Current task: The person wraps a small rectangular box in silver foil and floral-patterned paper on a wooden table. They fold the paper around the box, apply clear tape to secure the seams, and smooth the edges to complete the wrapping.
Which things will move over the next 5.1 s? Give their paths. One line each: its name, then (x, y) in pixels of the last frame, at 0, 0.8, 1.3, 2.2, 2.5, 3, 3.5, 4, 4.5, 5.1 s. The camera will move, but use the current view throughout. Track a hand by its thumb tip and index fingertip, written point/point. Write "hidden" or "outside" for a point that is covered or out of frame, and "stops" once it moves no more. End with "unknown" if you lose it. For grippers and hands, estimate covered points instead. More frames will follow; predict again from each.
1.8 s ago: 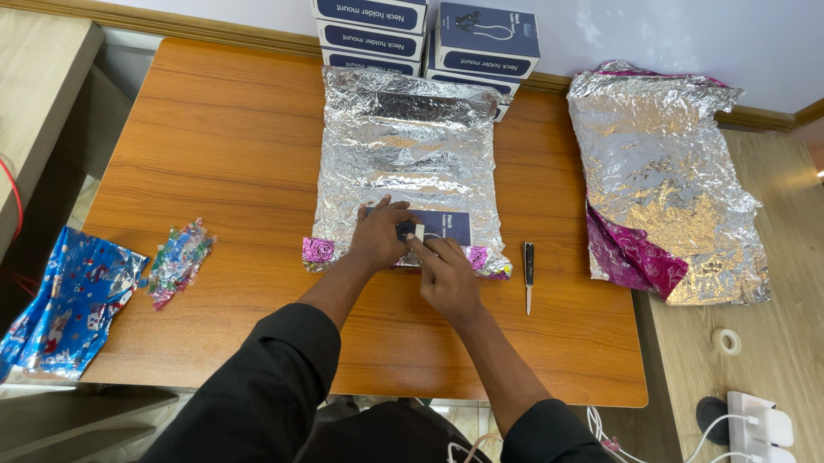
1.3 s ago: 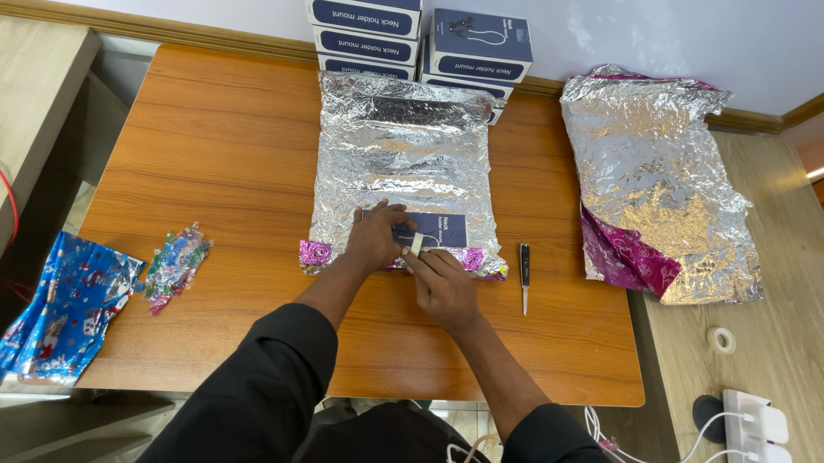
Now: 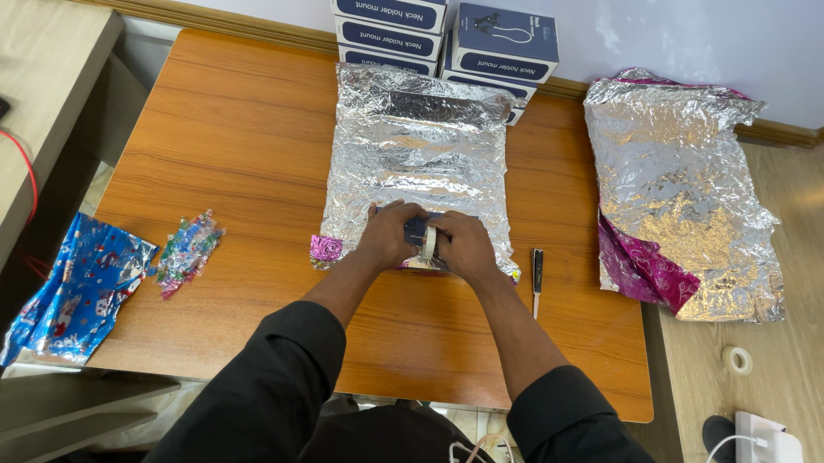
clear tape roll: (429, 242) (431, 232) (431, 233) (432, 231) (433, 229) stops
left hand: (421, 247)/(424, 218) (416, 255)/(423, 213) (431, 264)/(425, 212) (429, 263)/(419, 216) (430, 259)/(420, 222) (433, 249)/(420, 216) (434, 240)/(420, 214) (434, 239)/(420, 218) (430, 271)/(418, 205) (440, 246)/(432, 199)
right hand: (437, 232)/(427, 224) (440, 222)/(431, 211) (440, 224)/(431, 213) (427, 227)/(430, 218) (434, 222)/(433, 210) (428, 226)/(431, 215) (434, 221)/(431, 207) (436, 222)/(431, 208) (438, 223)/(435, 211) (447, 226)/(447, 215)

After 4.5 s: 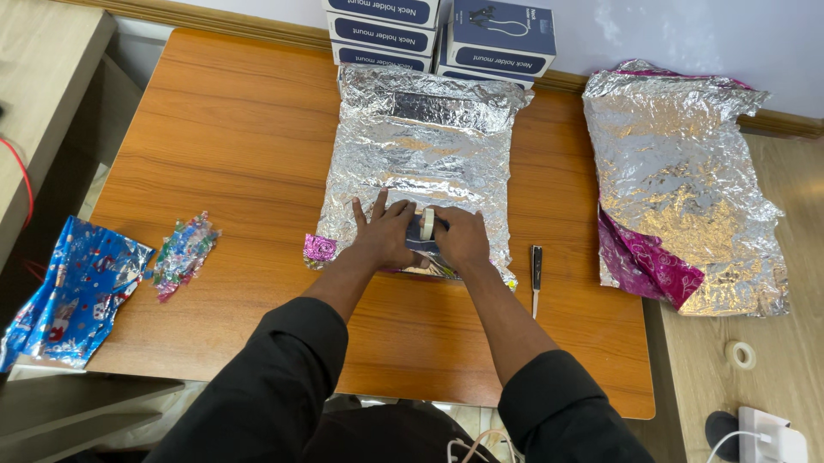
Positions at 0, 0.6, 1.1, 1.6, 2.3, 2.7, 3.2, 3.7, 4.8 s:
clear tape roll: (427, 224) (426, 222) (425, 229) (424, 229) (420, 229) (420, 230) (419, 229) (416, 230) (411, 233)
small black-handled knife: (536, 278) (536, 278) (535, 251) (519, 233) (457, 254) (443, 266) (436, 263) stops
left hand: (425, 271)/(412, 204) (434, 246)/(425, 198) (435, 252)/(432, 199) (418, 251)/(432, 205) (412, 247)/(426, 207) (414, 247)/(425, 206) (417, 249)/(422, 208) (418, 253)/(417, 213) (413, 255)/(416, 214)
right hand: (432, 222)/(429, 210) (441, 225)/(441, 214) (526, 272)/(527, 255) (530, 226)/(519, 210) (467, 257)/(460, 245) (452, 271)/(437, 263) (441, 261)/(430, 250) (433, 258)/(423, 246) (428, 260)/(429, 253)

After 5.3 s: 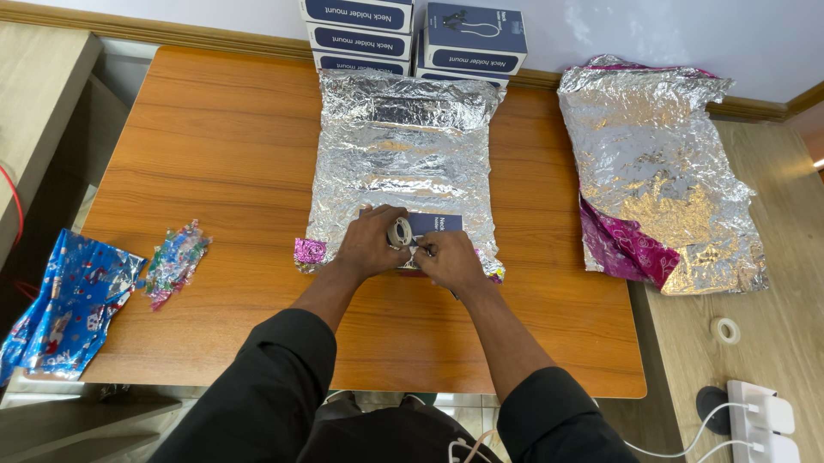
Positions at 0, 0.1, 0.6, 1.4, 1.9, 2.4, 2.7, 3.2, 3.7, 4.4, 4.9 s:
clear tape roll: (400, 231) (399, 232) (395, 230) (394, 234) (394, 233) (395, 228) (396, 228) (396, 229) (390, 234) (388, 230) (379, 222)
small black-handled knife: (429, 253) (432, 254) (422, 234) (429, 220) (418, 230) (429, 253) (431, 244) (422, 250) (418, 246) hidden hidden
left hand: (405, 253)/(404, 213) (403, 253)/(404, 214) (402, 248)/(402, 218) (400, 253)/(399, 221) (401, 251)/(397, 220) (400, 248)/(398, 213) (401, 247)/(398, 212) (399, 249)/(396, 216) (397, 254)/(395, 215) (395, 248)/(391, 214) (390, 236)/(382, 212)
right hand: (419, 252)/(417, 247) (419, 250)/(418, 245) (414, 242)/(426, 226) (419, 238)/(423, 239) (418, 240)/(423, 245) (421, 235)/(426, 246) (431, 248)/(428, 235) (426, 250)/(418, 242) (420, 253)/(421, 241) (407, 237)/(429, 199) (408, 232)/(422, 208)

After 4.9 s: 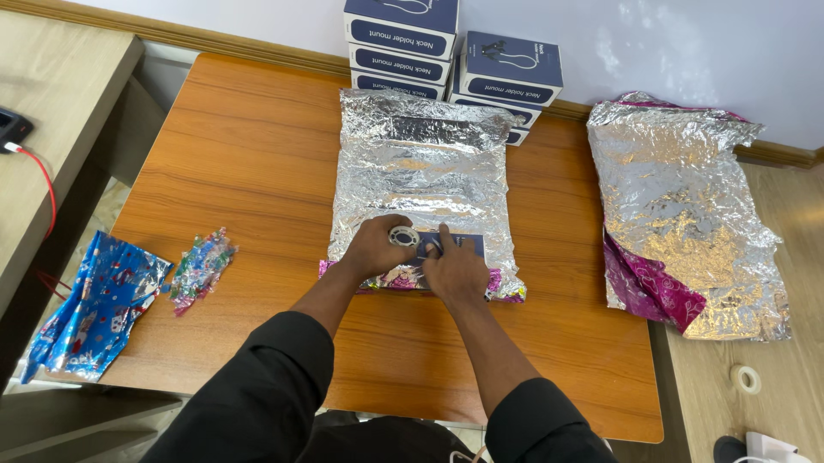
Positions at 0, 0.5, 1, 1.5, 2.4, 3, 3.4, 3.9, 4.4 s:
small black-handled knife: hidden hidden (423, 269) (423, 274) (416, 302) (407, 308) (404, 312) (404, 306) (400, 306)
left hand: (413, 252)/(407, 227) (418, 258)/(419, 228) (413, 258)/(416, 218) (409, 247)/(412, 218) (389, 232)/(402, 223) (397, 234)/(408, 226) (391, 220)/(402, 211) (394, 232)/(407, 219) (391, 227)/(403, 221)
right hand: (431, 249)/(445, 226) (454, 254)/(462, 239) (427, 261)/(422, 240) (417, 256)/(420, 248) (397, 269)/(407, 267) (393, 269)/(404, 269) (395, 271)/(403, 270) (402, 258)/(408, 256) (394, 263)/(403, 263)

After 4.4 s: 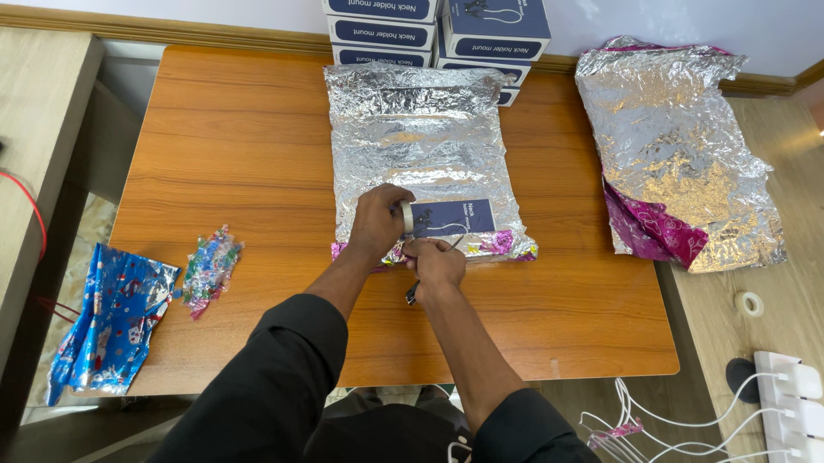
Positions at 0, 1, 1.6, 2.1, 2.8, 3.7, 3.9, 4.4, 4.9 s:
small black-handled knife: (420, 284) (423, 284) (428, 290) (435, 295) (427, 216) (421, 216) (421, 216) (422, 215) (421, 205)
left hand: (399, 208)/(411, 199) (400, 213)/(415, 206) (400, 214)/(414, 208) (401, 220)/(405, 206) (399, 214)/(401, 204) (409, 245)/(403, 199) (416, 262)/(404, 209) (416, 254)/(404, 210) (412, 241)/(397, 207)
right hand: (408, 243)/(416, 242) (418, 239)/(411, 243) (420, 240)/(414, 244) (409, 245)/(415, 245) (414, 225)/(415, 208) (419, 226)/(410, 218) (419, 226)/(410, 215) (413, 227)/(407, 215) (406, 212)/(405, 200)

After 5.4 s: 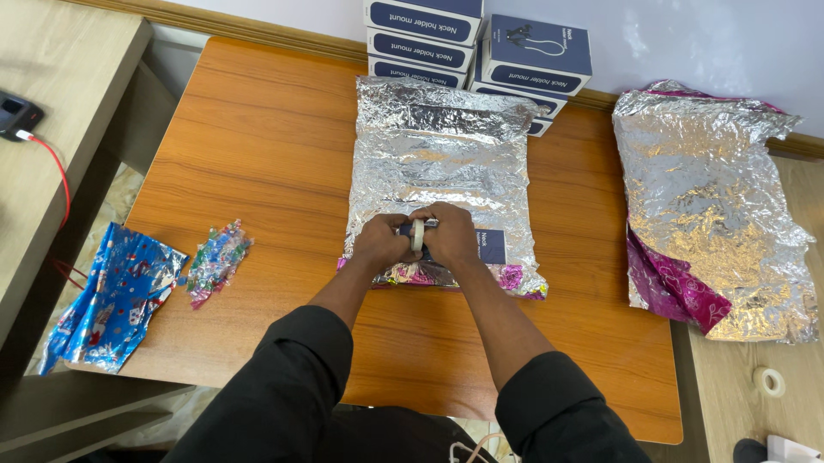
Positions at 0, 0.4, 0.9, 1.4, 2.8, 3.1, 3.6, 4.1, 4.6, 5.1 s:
clear tape roll: (417, 234) (416, 231) (416, 235) (415, 233) (406, 238) stops
small black-handled knife: (431, 224) (431, 222) (473, 288) (453, 268) (444, 286) (448, 287) (448, 286) (449, 269) (438, 252) hidden
left hand: (420, 256)/(408, 223) (421, 254)/(413, 224) (420, 264)/(414, 220) (422, 249)/(422, 215) (410, 251)/(414, 226) (412, 260)/(411, 226) stops
right hand: (415, 229)/(414, 216) (423, 229)/(416, 207) (427, 253)/(426, 242) (439, 266)/(440, 233) (422, 262)/(423, 260) (420, 261)/(422, 259) (425, 257)/(422, 257) (432, 243)/(431, 244) (423, 256)/(431, 249) (411, 270)/(413, 251)

